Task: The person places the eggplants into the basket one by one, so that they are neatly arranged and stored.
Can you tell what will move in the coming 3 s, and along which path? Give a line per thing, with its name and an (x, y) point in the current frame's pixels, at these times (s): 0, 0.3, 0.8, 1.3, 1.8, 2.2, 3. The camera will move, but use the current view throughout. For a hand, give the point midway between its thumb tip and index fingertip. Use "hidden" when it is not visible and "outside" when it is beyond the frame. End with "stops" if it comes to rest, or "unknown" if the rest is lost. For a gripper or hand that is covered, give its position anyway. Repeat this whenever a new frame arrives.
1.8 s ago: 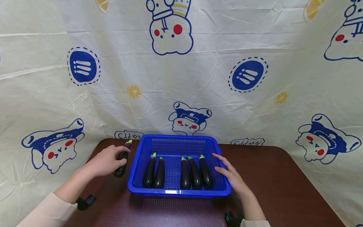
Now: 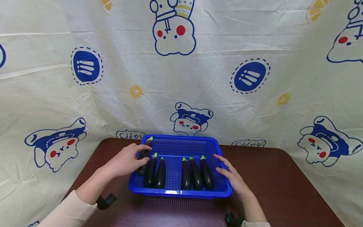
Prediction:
dark purple eggplant with green stem: (144, 157) (148, 157) (153, 158) (159, 159) (165, 162) (169, 166) (174, 172)
left hand: (157, 154) (161, 155) (166, 157) (171, 159) (177, 162) (182, 165) (186, 172)

